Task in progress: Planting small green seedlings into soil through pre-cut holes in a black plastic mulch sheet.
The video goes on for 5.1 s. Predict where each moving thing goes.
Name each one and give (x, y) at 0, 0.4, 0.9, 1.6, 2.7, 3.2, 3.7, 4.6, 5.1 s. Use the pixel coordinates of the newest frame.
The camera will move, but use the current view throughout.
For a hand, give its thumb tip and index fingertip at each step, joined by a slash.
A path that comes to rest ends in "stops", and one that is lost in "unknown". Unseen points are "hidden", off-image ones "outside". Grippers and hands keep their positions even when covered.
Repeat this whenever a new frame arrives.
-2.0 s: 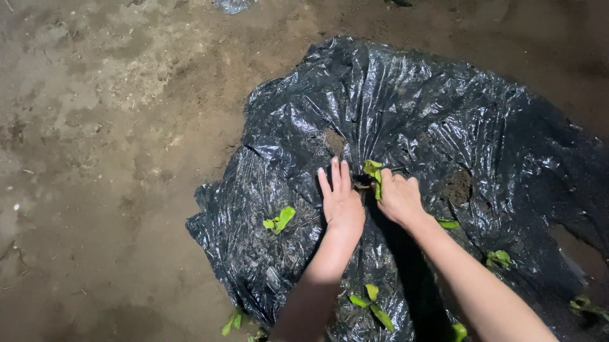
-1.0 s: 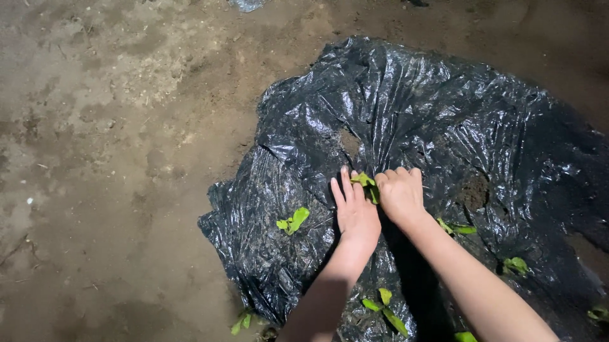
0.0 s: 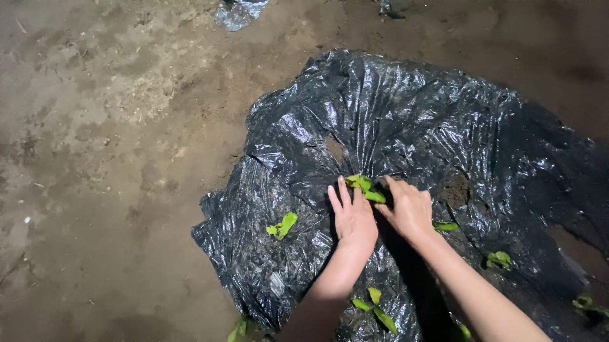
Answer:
left hand: (364, 210)/(361, 194) (364, 213)/(358, 198) (370, 235)/(381, 210) (418, 279)/(426, 260) (399, 330)/(434, 303) (386, 330)/(425, 304) (385, 325)/(420, 302) outside/(291, 330) outside
right hand: (382, 208)/(388, 180) (409, 227)/(423, 200) (573, 292)/(605, 267) outside (554, 269)/(560, 263) (574, 246)/(573, 254) (573, 251)/(573, 256) (595, 270)/outside (590, 310)/outside

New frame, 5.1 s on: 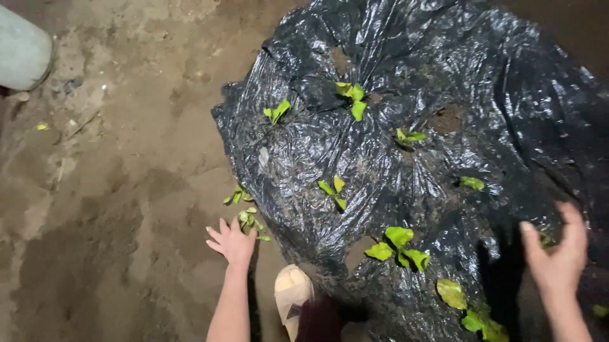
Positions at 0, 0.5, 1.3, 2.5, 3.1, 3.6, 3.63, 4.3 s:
small green seedling: (249, 219) (252, 221) (255, 224) (233, 201) (242, 198) (365, 201) (374, 204) (430, 242)
left hand: (255, 231)/(237, 218) (249, 228)/(251, 217) (250, 229)/(246, 216) (228, 211)/(227, 204) (234, 206)/(233, 199) (358, 202)/(362, 189) (367, 206)/(372, 192) (436, 248)/(437, 219)
right hand: (531, 227)/(564, 205) (498, 237)/(515, 214) (493, 239)/(504, 217) (484, 240)/(491, 219) (479, 242)/(483, 221) (441, 252)/(441, 230) (439, 253)/(439, 231) (435, 254)/(436, 238)

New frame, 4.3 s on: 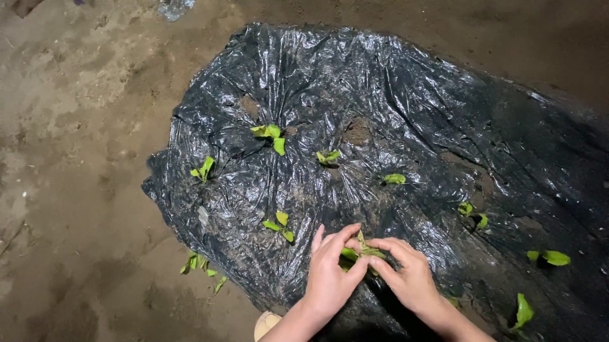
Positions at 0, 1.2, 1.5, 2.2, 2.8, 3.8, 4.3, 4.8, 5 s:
small green seedling: (363, 251) (410, 227) (407, 236) (420, 239) outside outside (596, 249) (505, 196) (411, 188)
small pale green seedling: (361, 238) (373, 234) (370, 232) (363, 228) (401, 234) (511, 289) (463, 310) (263, 168) (219, 143)
left hand: (367, 254)/(360, 228) (364, 246)/(367, 238) (371, 236)/(369, 235) (361, 233)/(356, 229) (396, 240)/(395, 235) (493, 289)/(499, 297) (447, 308)/(447, 311) (249, 174)/(261, 172) (206, 144)/(215, 146)
right hand: (372, 259)/(370, 244) (410, 226)/(412, 218) (408, 233)/(405, 222) (433, 240)/(411, 230) outside outside unknown

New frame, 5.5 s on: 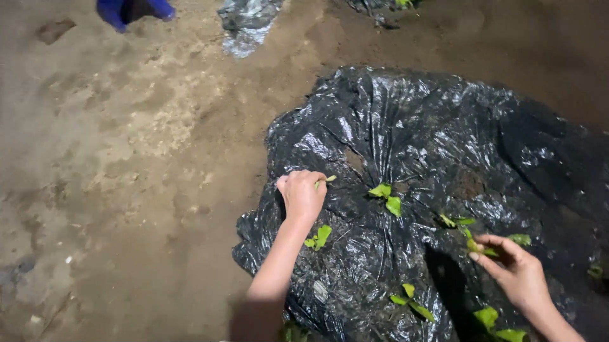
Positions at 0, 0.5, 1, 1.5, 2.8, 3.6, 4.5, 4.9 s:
small green seedling: (477, 246) (451, 242) (431, 235) (392, 188) (338, 158) (337, 162) stops
small pale green seedling: (326, 180) (343, 201) (359, 223) stops
left hand: (319, 181)/(325, 183) (356, 224)/(355, 230) (342, 176)/(334, 162) (334, 176)/(326, 168) (335, 173)/(332, 157) (327, 165)/(326, 157) (328, 170)/(328, 164) (325, 177)/(329, 169)
right hand: (476, 260)/(478, 240) (448, 254)/(454, 237) (429, 247)/(435, 231) (389, 202)/(398, 187) (348, 169)/(349, 147) (346, 174)/(344, 150) (347, 178)/(350, 170) (371, 181)/(375, 170)

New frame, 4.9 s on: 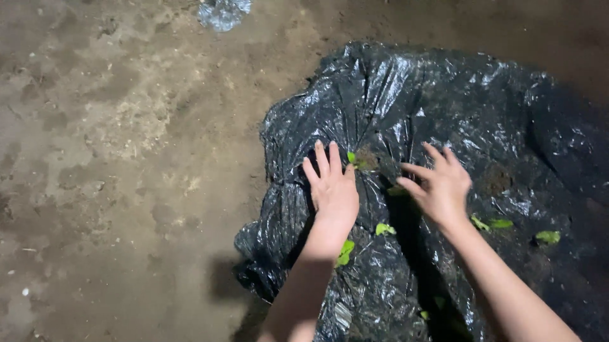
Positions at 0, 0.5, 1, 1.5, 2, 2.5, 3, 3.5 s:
small pale green seedling: (384, 229) (384, 229) (419, 226) (442, 239) (450, 241) (475, 244) (558, 242) (560, 237)
left hand: (348, 179)/(350, 167) (373, 230)/(376, 235) (424, 239)/(421, 232) (446, 247)/(447, 245) (449, 243)/(450, 235) (424, 242)/(428, 228) (474, 200)/(485, 194) (500, 181)/(499, 168)
right hand: (399, 180)/(403, 167) (425, 251)/(427, 231) (454, 252)/(447, 230) (460, 252)/(447, 242) (452, 255)/(452, 253) (482, 264)/(476, 253) (566, 255)/(566, 252) (568, 245)/(569, 240)

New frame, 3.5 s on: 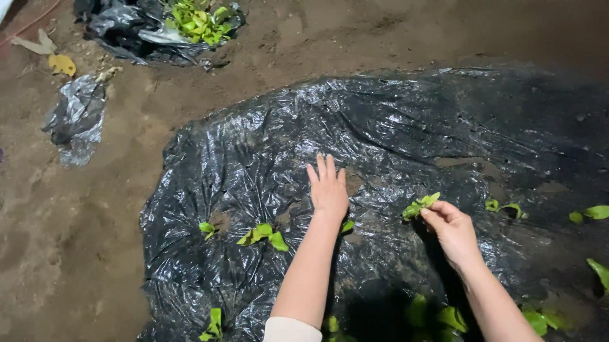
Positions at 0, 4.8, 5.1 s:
small pale green seedling: (423, 203) (539, 229) (534, 239)
left hand: (341, 183)/(343, 170) outside outside
right hand: (424, 211)/(425, 205) (541, 263)/(547, 266) (530, 254)/(529, 257)

